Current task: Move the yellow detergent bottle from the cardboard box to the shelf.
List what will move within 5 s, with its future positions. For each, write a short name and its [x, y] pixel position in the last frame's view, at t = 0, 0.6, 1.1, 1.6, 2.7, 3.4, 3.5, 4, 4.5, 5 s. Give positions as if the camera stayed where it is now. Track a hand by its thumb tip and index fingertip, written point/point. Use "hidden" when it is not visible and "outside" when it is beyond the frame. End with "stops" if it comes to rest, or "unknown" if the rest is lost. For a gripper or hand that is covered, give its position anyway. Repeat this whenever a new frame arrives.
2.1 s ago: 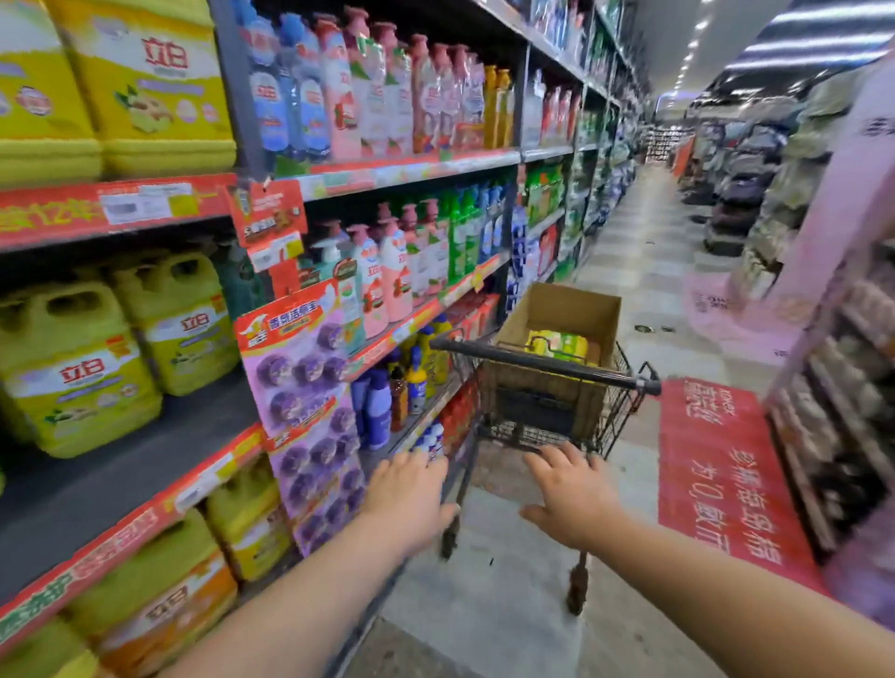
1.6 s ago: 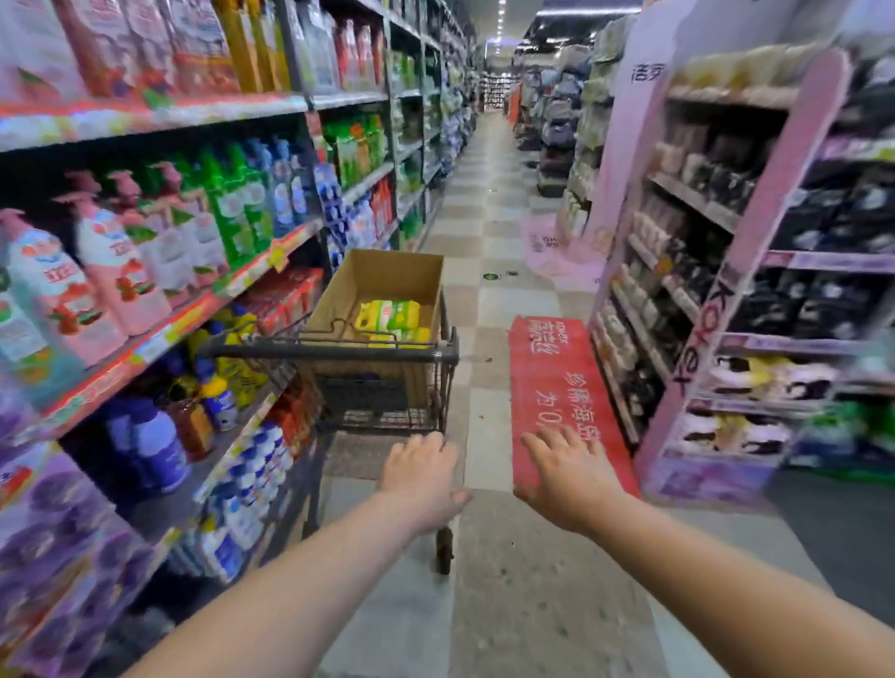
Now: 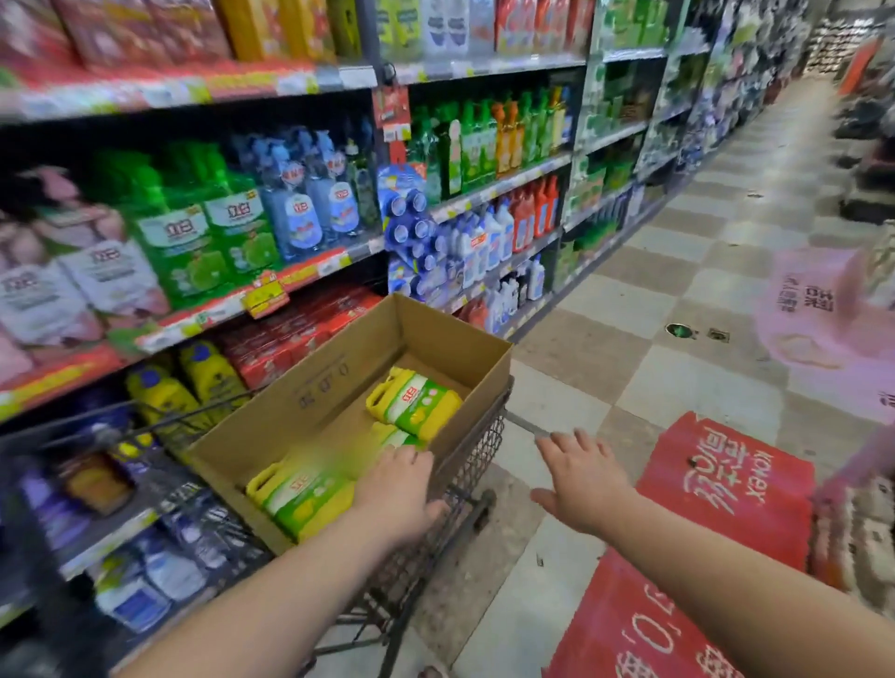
yellow detergent jug with green label: [414, 403] [414, 403] [414, 403] [412, 405] [390, 381] [305, 413] [280, 443] outside hidden hidden
left hand: [449, 499]/[430, 451] [384, 406]/[367, 389] [383, 399]/[361, 398] [404, 407]/[387, 418] [380, 385]/[370, 396] [294, 417]/[277, 436] [266, 451]/[246, 474] outside unknown
right hand: [525, 484]/[536, 433] [443, 382]/[444, 354] [420, 378]/[415, 362] [413, 399]/[424, 390] [387, 366]/[394, 373] [291, 397]/[297, 394] [265, 426]/[267, 423] outside unknown

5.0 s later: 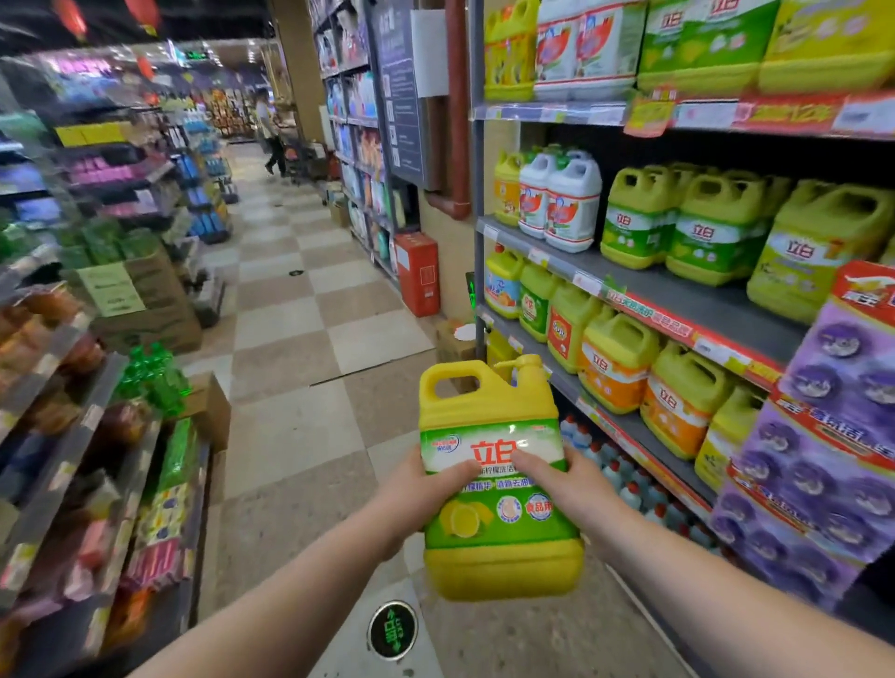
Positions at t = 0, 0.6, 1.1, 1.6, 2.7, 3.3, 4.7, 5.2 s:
yellow detergent jug with green label: [496, 478] [500, 329] [552, 288] [636, 240] [683, 227] [687, 228] [662, 217] hidden
left hand: [479, 458]/[468, 449] [495, 314]/[496, 314] [550, 285]/[551, 284] [629, 245]/[627, 242] [644, 226]/[660, 178] [644, 229]/[659, 181] [633, 354]/[671, 349] [541, 552]/[603, 573]
right hand: [504, 455]/[517, 453] [514, 320]/[527, 324] [568, 285]/[578, 292] [646, 243]/[664, 246] [690, 260]/[719, 250] [693, 261]/[730, 256] [642, 380]/[698, 382] [518, 603]/[581, 677]

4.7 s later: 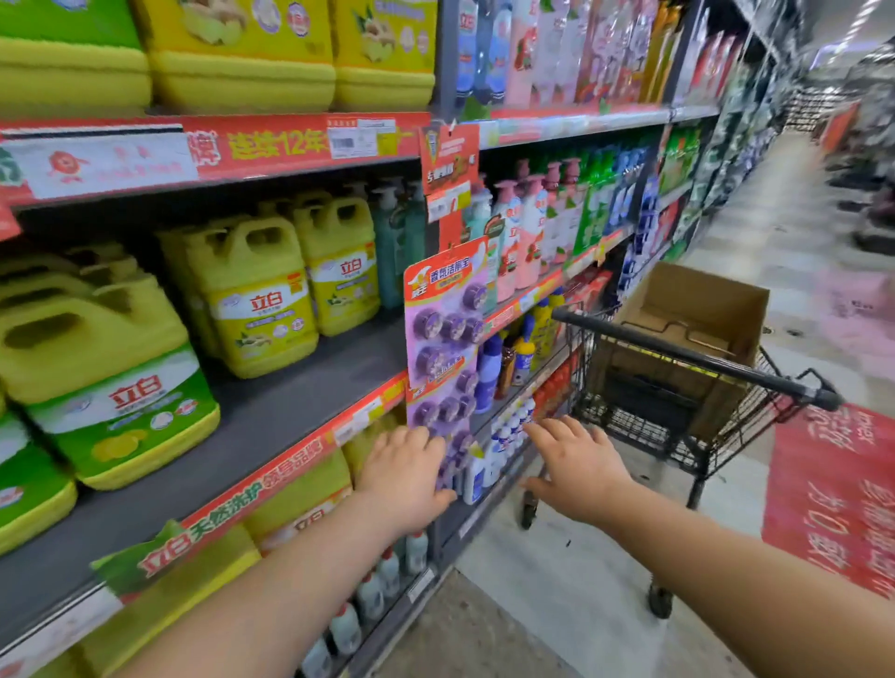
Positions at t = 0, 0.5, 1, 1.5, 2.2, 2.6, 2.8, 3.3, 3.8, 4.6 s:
left hand: [456, 486]/[440, 442] [799, 553]/[758, 499] outside outside outside/[865, 352] [809, 340]/[778, 335] [772, 323]/[748, 320] [710, 339]/[688, 341] [702, 367]/[685, 378] [694, 368]/[679, 389]
right hand: [518, 473]/[523, 415] [867, 555]/[864, 490] outside outside outside [852, 334]/[832, 314] [807, 312]/[790, 295] [728, 318]/[709, 309] [702, 356]/[684, 355] [689, 360]/[684, 362]

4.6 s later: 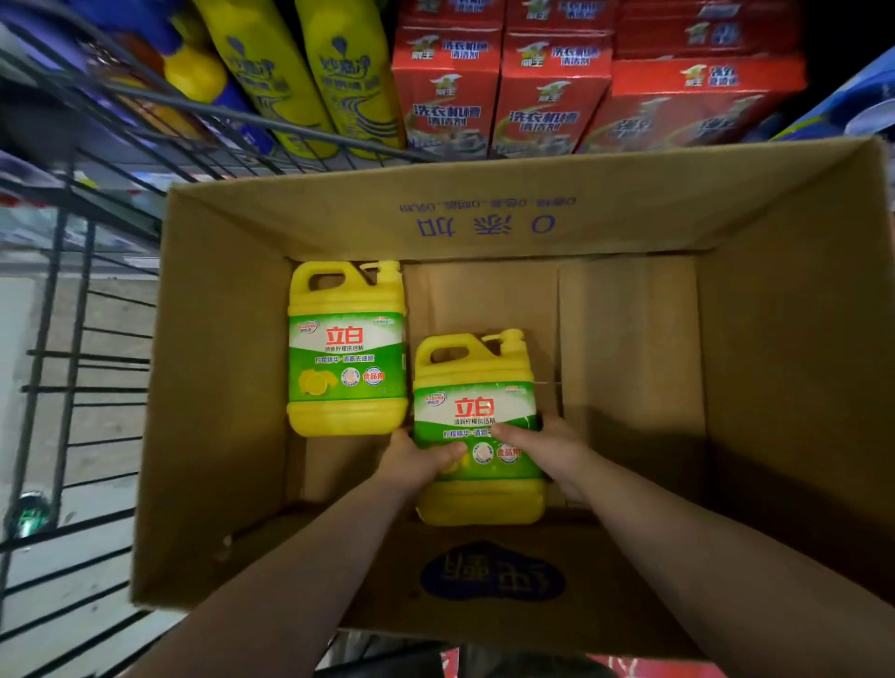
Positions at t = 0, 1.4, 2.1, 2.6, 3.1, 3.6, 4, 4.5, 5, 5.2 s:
yellow detergent jug with green label: [477, 428] hidden hidden hidden hidden hidden outside outside outside outside

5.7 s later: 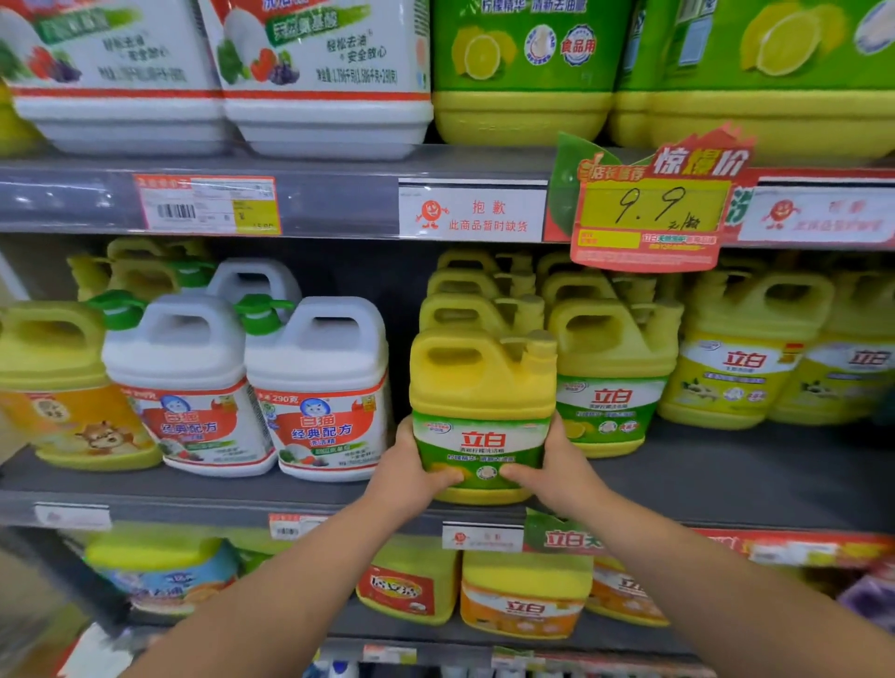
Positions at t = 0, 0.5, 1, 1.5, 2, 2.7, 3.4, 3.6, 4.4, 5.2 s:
left hand: [461, 471]/[422, 417] [497, 479]/[487, 438] outside/[815, 591] unknown
right hand: [498, 467]/[535, 400] [582, 473]/[608, 408] outside unknown

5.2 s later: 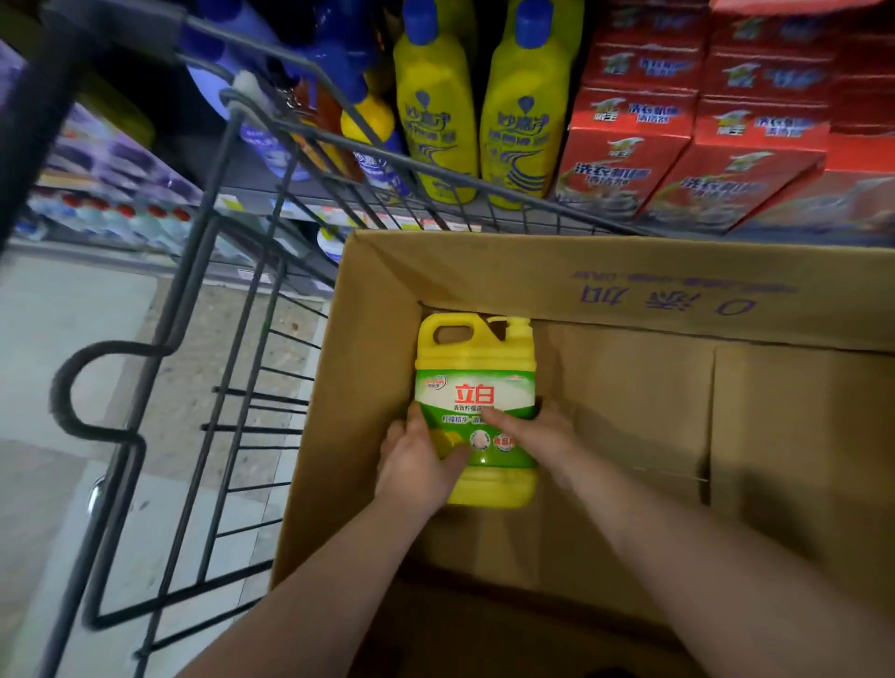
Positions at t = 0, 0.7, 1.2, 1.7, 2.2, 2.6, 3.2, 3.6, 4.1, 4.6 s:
yellow detergent jug with green label: [475, 410] [510, 423] [346, 362] hidden hidden outside outside outside outside outside
left hand: [467, 440]/[412, 398] [497, 455]/[461, 420] [305, 470]/[272, 382] unknown
right hand: [476, 414]/[506, 405] [522, 449]/[549, 408] [361, 386]/[431, 259] unknown

